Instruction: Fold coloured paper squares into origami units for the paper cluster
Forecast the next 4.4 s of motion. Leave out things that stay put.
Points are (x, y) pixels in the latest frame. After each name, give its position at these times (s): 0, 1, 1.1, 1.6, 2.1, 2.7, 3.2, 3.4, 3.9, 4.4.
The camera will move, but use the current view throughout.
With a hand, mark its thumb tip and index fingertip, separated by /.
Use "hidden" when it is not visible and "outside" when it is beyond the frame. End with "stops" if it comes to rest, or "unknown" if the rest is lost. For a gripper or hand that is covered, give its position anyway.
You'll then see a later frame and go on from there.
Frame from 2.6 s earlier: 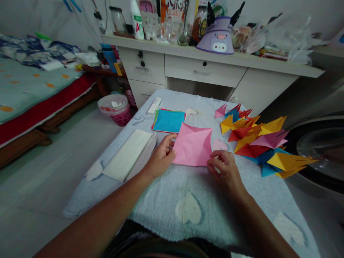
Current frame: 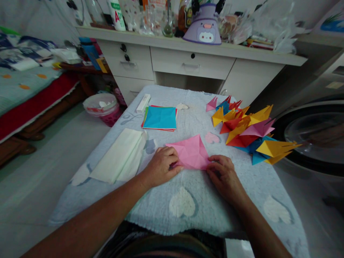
left hand: (182, 167)/(176, 168) (180, 162)/(172, 165) (180, 162)/(172, 165) (179, 161)/(173, 162) (178, 162)/(176, 155) (181, 164)/(182, 163) (184, 162)/(179, 168) (182, 161)/(176, 166) (178, 158)/(176, 161) (177, 157)/(175, 160)

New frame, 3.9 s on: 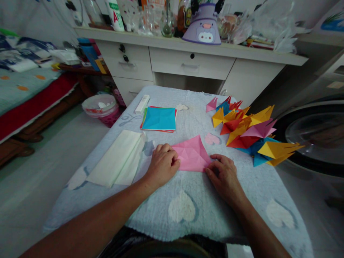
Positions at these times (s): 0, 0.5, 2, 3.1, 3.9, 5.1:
left hand: (177, 160)/(175, 163) (177, 159)/(175, 162) (185, 170)/(187, 168) (187, 186)/(191, 169) (178, 171)/(181, 171) (177, 166)/(178, 169)
right hand: (207, 168)/(208, 171) (207, 169)/(208, 171) (209, 167)/(209, 167) (197, 183)/(191, 172) stops

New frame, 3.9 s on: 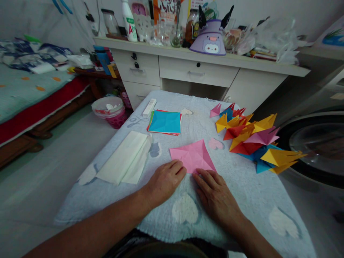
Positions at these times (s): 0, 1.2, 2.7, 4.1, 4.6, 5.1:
left hand: (182, 174)/(184, 173) (181, 169)/(182, 171) (180, 163)/(181, 164) (176, 167)/(182, 162) (186, 178)/(192, 174) (168, 181)/(177, 175)
right hand: (198, 188)/(193, 176) (198, 189)/(193, 175) (198, 190)/(192, 174) (192, 193)/(191, 174) (200, 192)/(198, 175) (208, 192)/(204, 175)

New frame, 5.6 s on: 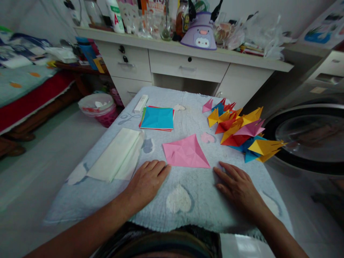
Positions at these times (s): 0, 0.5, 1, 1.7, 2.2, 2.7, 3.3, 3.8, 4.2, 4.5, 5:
pink paper square: (187, 153) (187, 152) (184, 152) (184, 148) (188, 144) (191, 150) (185, 152) (184, 152) (184, 155) (186, 162) (193, 152)
left hand: (161, 174)/(169, 170) (170, 147)/(173, 138) (170, 144)/(171, 146) (170, 140)/(168, 141) (174, 144)/(169, 133) (179, 157)/(180, 152) (176, 147)/(169, 130) (173, 150)/(177, 144) (173, 153)/(177, 142) (176, 156)/(181, 147) (178, 159)/(180, 144)
right hand: (219, 183)/(214, 170) (205, 156)/(203, 149) (195, 164)/(192, 160) (199, 150)/(202, 143) (202, 150)/(203, 151) unknown

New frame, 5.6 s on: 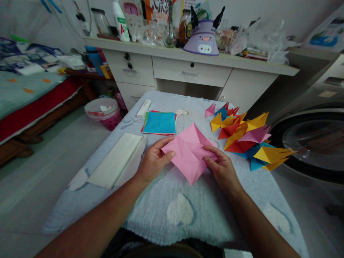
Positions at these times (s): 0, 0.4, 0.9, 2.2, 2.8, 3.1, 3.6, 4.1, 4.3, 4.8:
left hand: (175, 153)/(173, 139) (175, 156)/(179, 146) (173, 155)/(175, 144) (175, 157)/(180, 149) (175, 156)/(178, 144) (176, 156)/(179, 149) (173, 155)/(178, 144) (175, 154)/(179, 152) (174, 154)/(178, 154) (181, 159)/(186, 158)
right hand: (204, 157)/(203, 148) (205, 157)/(203, 148) (205, 159)/(202, 150) (202, 160)/(198, 157) (203, 160)/(201, 155) (201, 161)/(200, 158) (202, 160)/(201, 161) (199, 162)/(197, 161) (200, 163)/(196, 161) (201, 164)/(194, 161)

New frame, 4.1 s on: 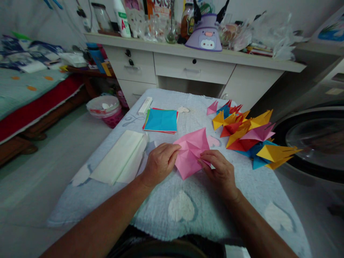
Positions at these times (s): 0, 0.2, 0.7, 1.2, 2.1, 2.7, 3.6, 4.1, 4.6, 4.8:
pink paper square: (191, 152) (190, 152) (190, 153) (190, 153) (189, 158) (189, 159) (191, 154) (190, 154) (187, 154) (188, 156)
left hand: (176, 152)/(180, 149) (175, 151)/(179, 151) (183, 156)/(188, 155) (189, 162)/(193, 162) (185, 156)/(185, 155) (187, 157)/(187, 155) (189, 157)/(183, 160) (191, 160)/(187, 155) (184, 161)/(182, 142) (184, 163)/(185, 152)
right hand: (201, 160)/(199, 159) (202, 161)/(198, 158) (203, 162)/(196, 159) (199, 165)/(193, 162) (195, 175)/(193, 147) (193, 164)/(190, 159) (196, 160)/(198, 159) (197, 157)/(198, 159) (196, 157)/(196, 153) (196, 158)/(195, 154)

